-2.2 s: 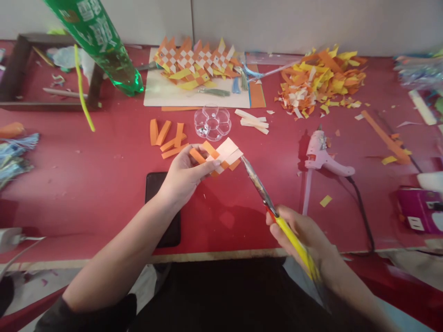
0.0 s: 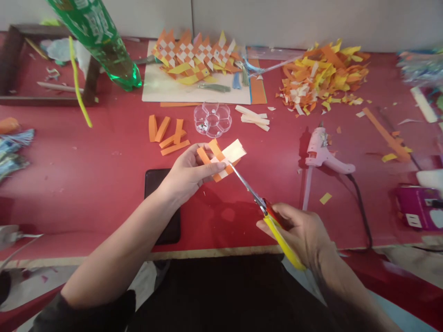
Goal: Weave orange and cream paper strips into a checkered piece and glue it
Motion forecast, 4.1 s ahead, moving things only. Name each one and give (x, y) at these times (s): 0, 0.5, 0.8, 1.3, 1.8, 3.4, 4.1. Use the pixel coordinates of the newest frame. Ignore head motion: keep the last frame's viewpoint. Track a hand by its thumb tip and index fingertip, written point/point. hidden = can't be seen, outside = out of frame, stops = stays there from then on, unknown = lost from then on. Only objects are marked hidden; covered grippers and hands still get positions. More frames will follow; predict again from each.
orange and cream woven paper piece: (218, 162) (218, 162) (218, 163) (218, 164) (218, 163) (213, 150) (209, 148)
scissors with yellow and red handles: (265, 209) (264, 209) (264, 209) (263, 210) (262, 211) (291, 198) (287, 201)
left hand: (226, 164)/(215, 155) (223, 161)/(212, 153) (224, 161)/(211, 152) (224, 163)/(210, 152) (223, 163)/(210, 152) (216, 155)/(215, 156) (216, 152)/(211, 152)
right hand: (256, 221)/(272, 226) (254, 223)/(269, 224) (254, 222)/(268, 223) (252, 223)/(271, 227) (251, 226)/(274, 230) (277, 211)/(292, 212) (282, 213)/(301, 210)

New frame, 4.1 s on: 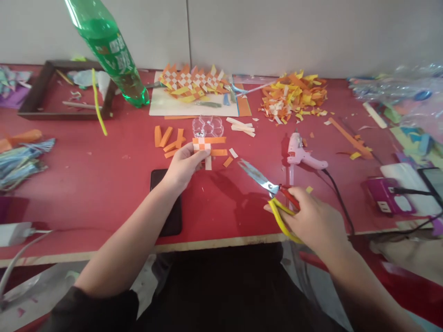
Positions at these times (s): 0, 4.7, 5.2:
orange and cream woven paper piece: (206, 148) (219, 157) (220, 161)
scissors with yellow and red handles: (275, 193) hidden (265, 205)
left hand: (212, 150)/(208, 151) (217, 155)/(206, 155) (220, 161)/(208, 161)

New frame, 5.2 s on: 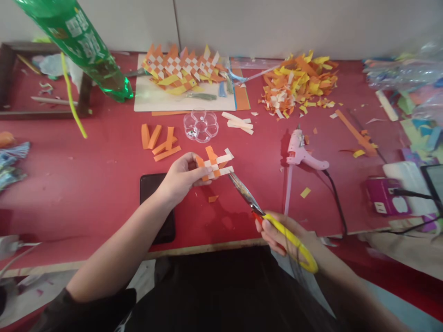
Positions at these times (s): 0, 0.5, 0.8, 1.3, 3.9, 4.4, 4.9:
orange and cream woven paper piece: (213, 167) (214, 167) (214, 168) (215, 168) (217, 176) stops
left hand: (213, 168)/(200, 166) (211, 169)/(201, 166) (210, 169)/(202, 165) (211, 168)/(202, 165) (218, 173)/(209, 163) stops
right hand: (260, 224)/(266, 235) (253, 222)/(273, 236) (251, 223)/(271, 234) (250, 225)/(272, 234) unknown

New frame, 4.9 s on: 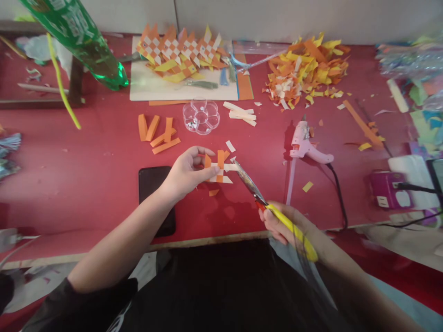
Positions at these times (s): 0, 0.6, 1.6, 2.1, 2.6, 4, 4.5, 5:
orange and cream woven paper piece: (218, 171) (214, 165) (218, 160) (221, 166) (223, 164) (226, 171) (226, 171) (216, 150)
scissors with yellow and red handles: (264, 204) (263, 204) (265, 213) (265, 217) (261, 218) (261, 218) (260, 219) (257, 215)
left hand: (221, 168)/(212, 157) (216, 164)/(210, 159) (219, 165)/(211, 144) (223, 171)/(211, 146) (219, 163)/(213, 137) (222, 168)/(217, 146) (223, 169)/(218, 146) (212, 154)/(208, 140)
right hand: (260, 210)/(269, 225) (257, 214)/(271, 224) (263, 227)/(278, 230) (264, 227)/(280, 234) (259, 234)/(270, 236) (257, 232)/(271, 232) (258, 237)/(269, 232) unknown

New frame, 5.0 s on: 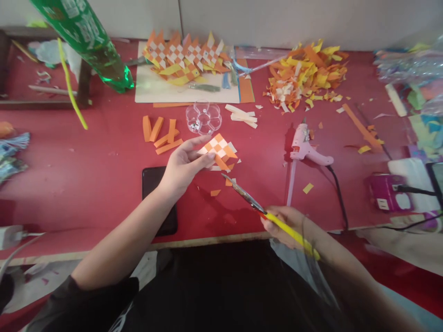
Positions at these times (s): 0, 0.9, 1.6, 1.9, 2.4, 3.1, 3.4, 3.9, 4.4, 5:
orange and cream woven paper piece: (218, 150) (227, 166) (219, 160) (228, 169) (218, 157) (217, 152) (222, 160) (218, 158) (219, 160) (221, 156)
scissors with yellow and red handles: (258, 215) (251, 208) (248, 210) (249, 211) (260, 202) (266, 165) (264, 168) (262, 172) stops
pink hot glue gun: (303, 146) (303, 146) (303, 146) (303, 146) (303, 146) (303, 146) (303, 146) (303, 144) (306, 142) (292, 127)
left hand: (215, 154)/(210, 141) (225, 171)/(216, 175) (214, 164)/(215, 165) (226, 176)/(217, 178) (211, 160)/(212, 164) (213, 158)/(210, 161) (219, 162)/(215, 160) (217, 161)/(211, 162) (217, 159)/(214, 159) (217, 151)/(217, 155)

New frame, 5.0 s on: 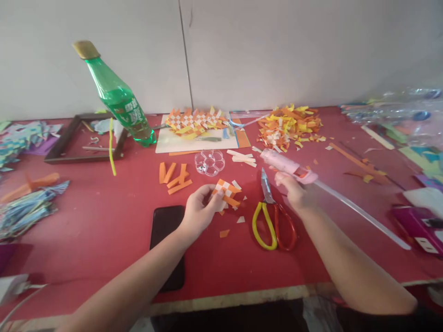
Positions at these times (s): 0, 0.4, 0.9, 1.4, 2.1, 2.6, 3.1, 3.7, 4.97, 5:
orange and cream woven paper piece: (227, 194) (223, 191) (224, 200) (223, 201) (224, 201) (224, 201) (225, 201) (225, 198) (232, 209) (233, 209)
pink hot glue gun: (287, 166) (280, 182) (268, 207) (264, 206) (265, 205) (266, 204) (266, 203) (275, 195) hidden hidden
left hand: (223, 189)/(224, 193) (221, 187)/(221, 190) (223, 197)/(224, 200) (223, 195)/(223, 197) (224, 195)/(225, 197) (224, 196)/(225, 196) (223, 197)/(225, 198) (222, 197)/(225, 194) (234, 205)/(235, 206) (234, 205)/(235, 205)

